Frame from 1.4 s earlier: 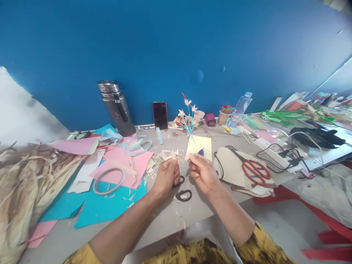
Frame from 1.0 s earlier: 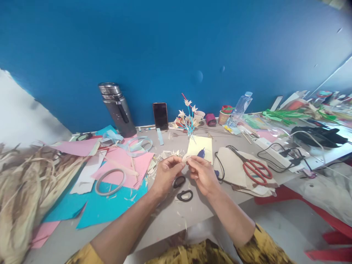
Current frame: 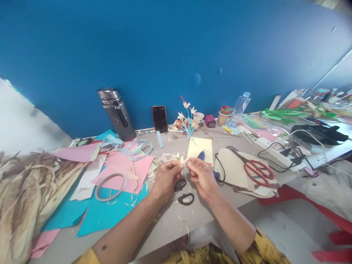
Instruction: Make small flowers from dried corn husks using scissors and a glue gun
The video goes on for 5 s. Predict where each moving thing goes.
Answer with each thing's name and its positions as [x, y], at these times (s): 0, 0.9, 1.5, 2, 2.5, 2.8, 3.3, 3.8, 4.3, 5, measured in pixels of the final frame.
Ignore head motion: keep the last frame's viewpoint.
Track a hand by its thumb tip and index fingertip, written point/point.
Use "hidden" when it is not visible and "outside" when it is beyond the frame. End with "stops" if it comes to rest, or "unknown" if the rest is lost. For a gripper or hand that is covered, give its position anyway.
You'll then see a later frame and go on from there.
curved corn husk petal piece: [184, 161] [184, 163] [183, 162] [186, 164] [185, 160] [183, 160] [186, 162] [180, 163] [173, 166] [172, 171]
small corn husk flower: hidden hidden hidden hidden hidden hidden hidden [167, 140] [177, 138] [177, 138]
left hand: [186, 165]/[182, 167] [186, 166]/[184, 169] [186, 167]/[183, 166] [187, 167]/[182, 171] [178, 159]/[177, 162] [175, 161]/[173, 163] [169, 155]/[172, 157] [171, 144]/[168, 148] [169, 144]/[170, 144] [172, 146]/[173, 145]
right hand: [186, 162]/[188, 164] [184, 164]/[188, 168] [183, 161]/[188, 168] [189, 163]/[191, 168] [189, 154]/[189, 162] [187, 156]/[188, 163] [190, 161]/[191, 167] [186, 162]/[185, 167] [179, 166]/[177, 171] [179, 169]/[176, 172]

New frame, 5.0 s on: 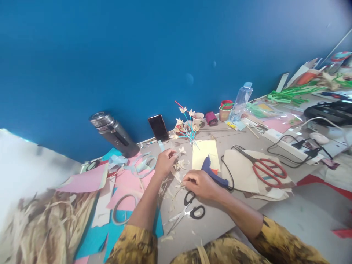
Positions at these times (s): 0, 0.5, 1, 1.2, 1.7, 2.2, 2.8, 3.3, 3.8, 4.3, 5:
curved corn husk petal piece: [180, 186] [180, 185] [180, 187] [180, 186] [179, 187] [179, 188] [196, 181] [196, 175] [194, 172] [197, 171] [193, 171]
small corn husk flower: [180, 165] [180, 165] [182, 158] [176, 149] [176, 146] [179, 152] stops
left hand: [176, 156]/[177, 154] [176, 159]/[180, 158] [178, 159]/[179, 159] [177, 153]/[175, 155] [172, 148]/[173, 150] [170, 148]/[172, 147] [166, 170]/[169, 166] [176, 165]/[180, 165] [174, 161]/[176, 163] [180, 161]/[180, 165] [182, 175]/[178, 179]
right hand: [187, 183]/[184, 187] [186, 184]/[183, 189] [187, 184]/[184, 189] [187, 185]/[184, 189] [186, 186]/[184, 190] [185, 186]/[183, 190] [201, 180]/[200, 186] [201, 175]/[201, 178] [199, 172]/[199, 175] [202, 171]/[201, 175] [198, 172]/[200, 175]

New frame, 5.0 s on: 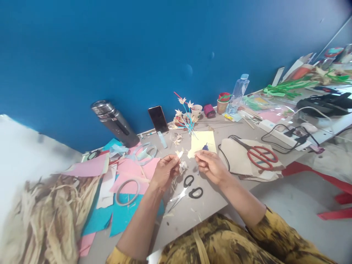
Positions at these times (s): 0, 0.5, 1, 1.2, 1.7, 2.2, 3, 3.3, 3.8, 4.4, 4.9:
curved corn husk petal piece: [191, 155] [189, 157] [185, 161] [181, 169] [180, 166] [180, 172] stops
pale corn husk petal: [179, 153] [178, 158] [176, 155] [171, 154] [170, 154] [167, 153] stops
left hand: [180, 158]/[177, 163] [178, 160]/[175, 165] [176, 158]/[172, 163] [173, 157]/[169, 160] [172, 156]/[168, 160] [169, 156]/[166, 159] stops
right hand: [196, 154]/[197, 158] [193, 157]/[196, 160] [188, 160]/[191, 164] [184, 165]/[187, 170] [183, 165]/[186, 171] [191, 146]/[190, 149] [184, 151]/[185, 151] [183, 151]/[185, 151] [186, 150]/[186, 151] [185, 147]/[183, 147] [183, 149]/[180, 150]

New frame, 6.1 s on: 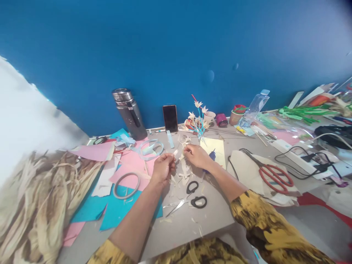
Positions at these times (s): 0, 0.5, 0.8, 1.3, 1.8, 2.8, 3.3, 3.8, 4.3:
small corn husk petal: [182, 153] [178, 158] [176, 158] [174, 158] [177, 155] [180, 155] [181, 154] [181, 152] [182, 150]
left hand: [177, 156]/[173, 159] [179, 155]/[175, 159] [178, 153]/[173, 158] [173, 149]/[170, 156] [176, 154]/[173, 157] [181, 157]/[177, 157] stops
right hand: [186, 153]/[184, 154] [181, 162]/[179, 162] [178, 162]/[177, 162] [173, 163]/[176, 161] [177, 156]/[180, 160] [177, 157]/[179, 155] [179, 155]/[181, 157] [180, 154]/[181, 155] [180, 152]/[183, 156]

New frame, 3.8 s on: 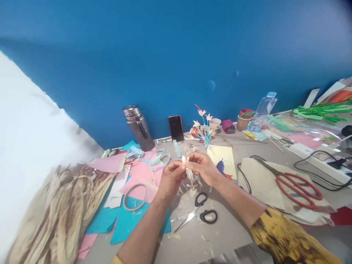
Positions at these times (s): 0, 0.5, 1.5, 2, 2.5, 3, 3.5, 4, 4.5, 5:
blue glue gun: [221, 168] [221, 168] [221, 168] [221, 168] [221, 168] [221, 168] [221, 173] [221, 173] [221, 174] [246, 168]
pale corn husk petal: [184, 161] [184, 158] [182, 160] [182, 159] [184, 161] [186, 161] [188, 163] [188, 162] [190, 163] [191, 165]
left hand: [186, 166]/[183, 170] [186, 166]/[184, 168] [184, 164]/[182, 168] [184, 164]/[182, 169] [187, 165]/[185, 171] [188, 167]/[186, 171] [190, 168]/[188, 172] [190, 168]/[187, 171] [192, 170]/[189, 172] [194, 171]/[192, 173]
right hand: [185, 163]/[187, 164] [185, 161]/[189, 166] [185, 163]/[187, 165] [184, 162]/[186, 166] [187, 162]/[190, 166] [195, 166]/[197, 168] [229, 183]/[228, 177] [228, 183]/[227, 177] [226, 183]/[226, 176] [247, 176]/[240, 175]

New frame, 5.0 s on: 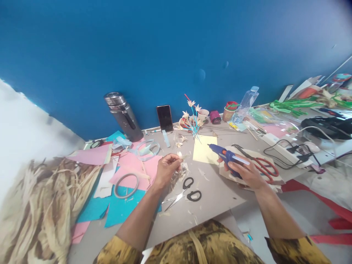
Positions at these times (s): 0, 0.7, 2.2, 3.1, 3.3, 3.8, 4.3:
blue glue gun: [227, 156] [212, 169] [212, 171] stops
pale corn husk petal: [180, 155] [188, 162] stops
left hand: [183, 160]/[180, 162] [185, 165]/[188, 167] stops
right hand: [227, 162]/[221, 162] [214, 179]/[210, 176] [215, 182]/[214, 180] [216, 182]/[217, 181] stops

